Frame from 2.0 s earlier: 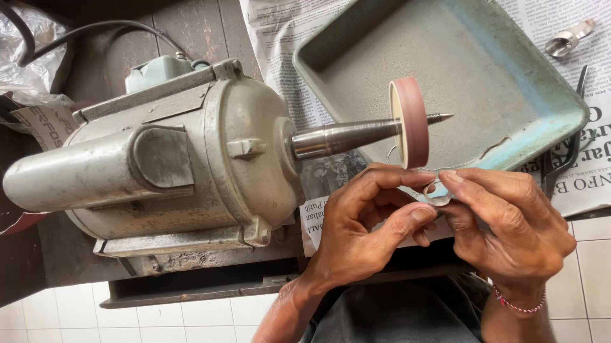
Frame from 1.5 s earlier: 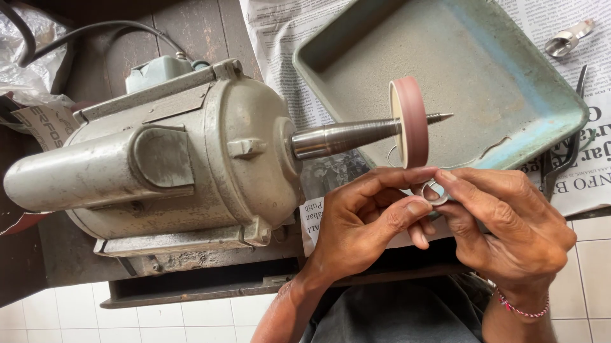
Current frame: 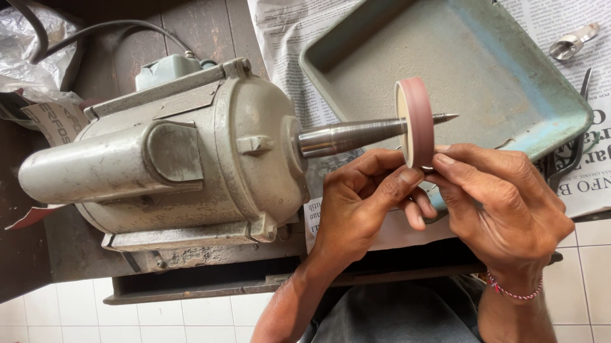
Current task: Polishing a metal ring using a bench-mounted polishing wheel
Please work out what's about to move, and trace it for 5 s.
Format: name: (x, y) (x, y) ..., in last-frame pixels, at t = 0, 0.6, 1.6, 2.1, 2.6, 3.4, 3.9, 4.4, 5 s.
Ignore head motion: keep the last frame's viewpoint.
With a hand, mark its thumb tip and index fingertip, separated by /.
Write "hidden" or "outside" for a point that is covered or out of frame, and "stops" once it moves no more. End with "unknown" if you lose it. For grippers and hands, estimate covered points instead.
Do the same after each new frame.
silver metal ring: (427, 167) hidden (438, 185) (432, 165) (429, 166) (433, 165) (434, 166) (432, 160) (433, 158)
left hand: (415, 172)/(427, 168) (416, 165)/(428, 157) (436, 209)/(414, 181) (432, 184)/(429, 172) (423, 176)/(422, 169) (434, 186)/(427, 168) (431, 184)/(429, 172) (426, 178)/(426, 168) (422, 174)/(424, 160)
right hand: (437, 162)/(446, 161) (433, 158)/(444, 157) (462, 191)/(457, 190) (453, 171)/(451, 169) (440, 161)/(444, 160) (453, 170)/(450, 170) (449, 175)/(454, 170) (446, 165)/(454, 161) (440, 156)/(450, 159)

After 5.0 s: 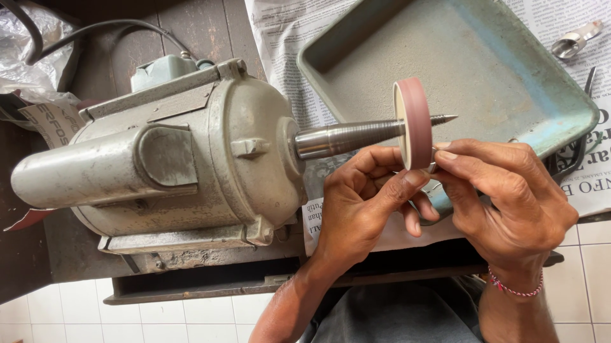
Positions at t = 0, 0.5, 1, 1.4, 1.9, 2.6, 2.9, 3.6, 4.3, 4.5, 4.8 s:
left hand: (421, 176)/(423, 161) (418, 172)/(421, 159) (428, 187)/(430, 176) (432, 190)/(422, 176) (428, 179)/(423, 174) (423, 171)/(425, 166) (426, 184)/(433, 165) (427, 180)/(425, 170) (423, 171)/(424, 161) (422, 170)/(425, 158) (426, 180)/(428, 167)
right hand: (439, 158)/(449, 161) (435, 155)/(447, 158) (452, 176)/(456, 170) (452, 174)/(452, 175) (445, 160)/(448, 162) (436, 153)/(441, 152) (450, 167)/(454, 164) (444, 162)/(449, 161) (433, 152)/(445, 155) (435, 151)/(442, 152) (439, 165)/(450, 161)

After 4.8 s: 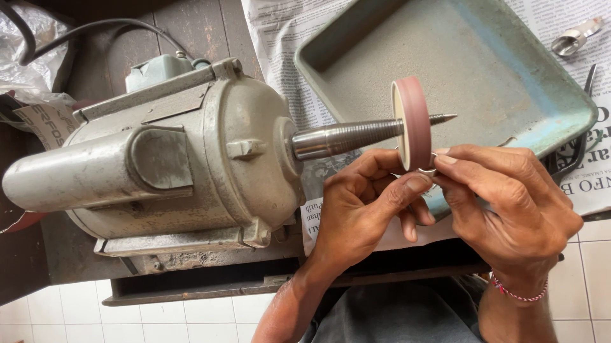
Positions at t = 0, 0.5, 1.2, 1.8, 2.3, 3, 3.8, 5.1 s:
silver metal ring: (430, 166) (428, 167) (433, 173) (437, 179) (442, 194) (434, 179) hidden (430, 190)
left hand: (424, 180)/(427, 167) (418, 172)/(424, 164) (413, 166)/(425, 157) (431, 198)/(436, 173) (437, 215)/(442, 182) (427, 196)/(431, 183) (415, 173)/(429, 159) (429, 212)/(424, 181)
right hand: (438, 165)/(449, 161) (431, 155)/(446, 158) (423, 153)/(443, 154) (452, 185)/(461, 185) (459, 199)/(465, 202) (457, 193)/(458, 183) (427, 162)/(441, 157) (451, 191)/(459, 190)

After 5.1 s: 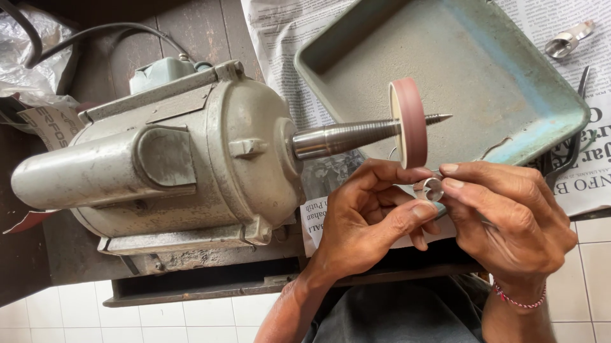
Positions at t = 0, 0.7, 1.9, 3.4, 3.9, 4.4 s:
left hand: (428, 211)/(423, 181) (427, 212)/(424, 181) (429, 207)/(415, 179) (427, 211)/(424, 186) (423, 211)/(418, 184) (411, 206)/(407, 183)
right hand: (449, 190)/(456, 190) (451, 199)/(456, 190) (452, 197)/(453, 191) (451, 204)/(448, 190) (450, 202)/(448, 189) (442, 195)/(441, 184)

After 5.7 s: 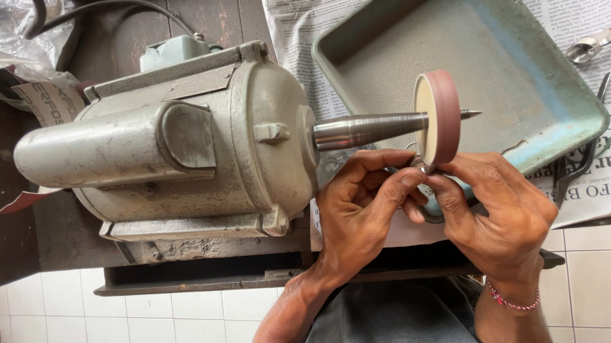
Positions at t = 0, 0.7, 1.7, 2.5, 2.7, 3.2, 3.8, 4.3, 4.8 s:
silver metal ring: (420, 164) (419, 159) (424, 179) (432, 177) (423, 170) (417, 164) (418, 162) (417, 157) (418, 155)
green-blue plastic tray: (459, 81) (459, 81) (458, 93) (427, 76) stops
left hand: (415, 174)/(411, 159) (416, 168)/(410, 156) (418, 191)/(410, 172) (428, 190)/(416, 170) (418, 184)/(406, 166) (413, 175)/(404, 156) (413, 174)/(407, 155) (413, 170)/(408, 150) (413, 166)/(409, 149)
right hand: (435, 164)/(438, 164) (438, 160)/(432, 162) (441, 214)/(427, 200) (452, 193)/(449, 172) (442, 180)/(443, 170) (430, 169)/(441, 172) (431, 165)/(442, 168) (432, 161)/(440, 165) (432, 160)/(438, 164)

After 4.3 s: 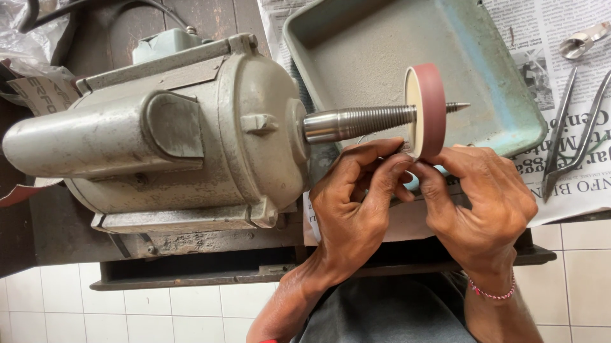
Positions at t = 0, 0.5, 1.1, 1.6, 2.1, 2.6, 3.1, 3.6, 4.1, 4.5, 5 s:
silver metal ring: (407, 150) (407, 148) (407, 147) (407, 152) (410, 158) (409, 155) (407, 151) (406, 153) (414, 168) (409, 163) (408, 157)
left hand: (402, 162)/(397, 143) (402, 159)/(398, 141) (401, 160)/(396, 141) (404, 163)/(398, 146) (401, 167)/(396, 154) (401, 163)/(395, 149) (403, 162)/(397, 146) (400, 162)/(395, 148) (409, 181)/(398, 161) (401, 175)/(396, 159) (402, 166)/(394, 150)
right hand: (421, 154)/(430, 158) (421, 153)/(428, 157) (417, 154)/(426, 157) (419, 158)/(429, 159) (423, 158)/(429, 164) (425, 155)/(429, 163) (424, 155)/(427, 159) (421, 159)/(428, 160) (428, 166)/(435, 167) (430, 164)/(431, 164) (429, 158)/(430, 160)

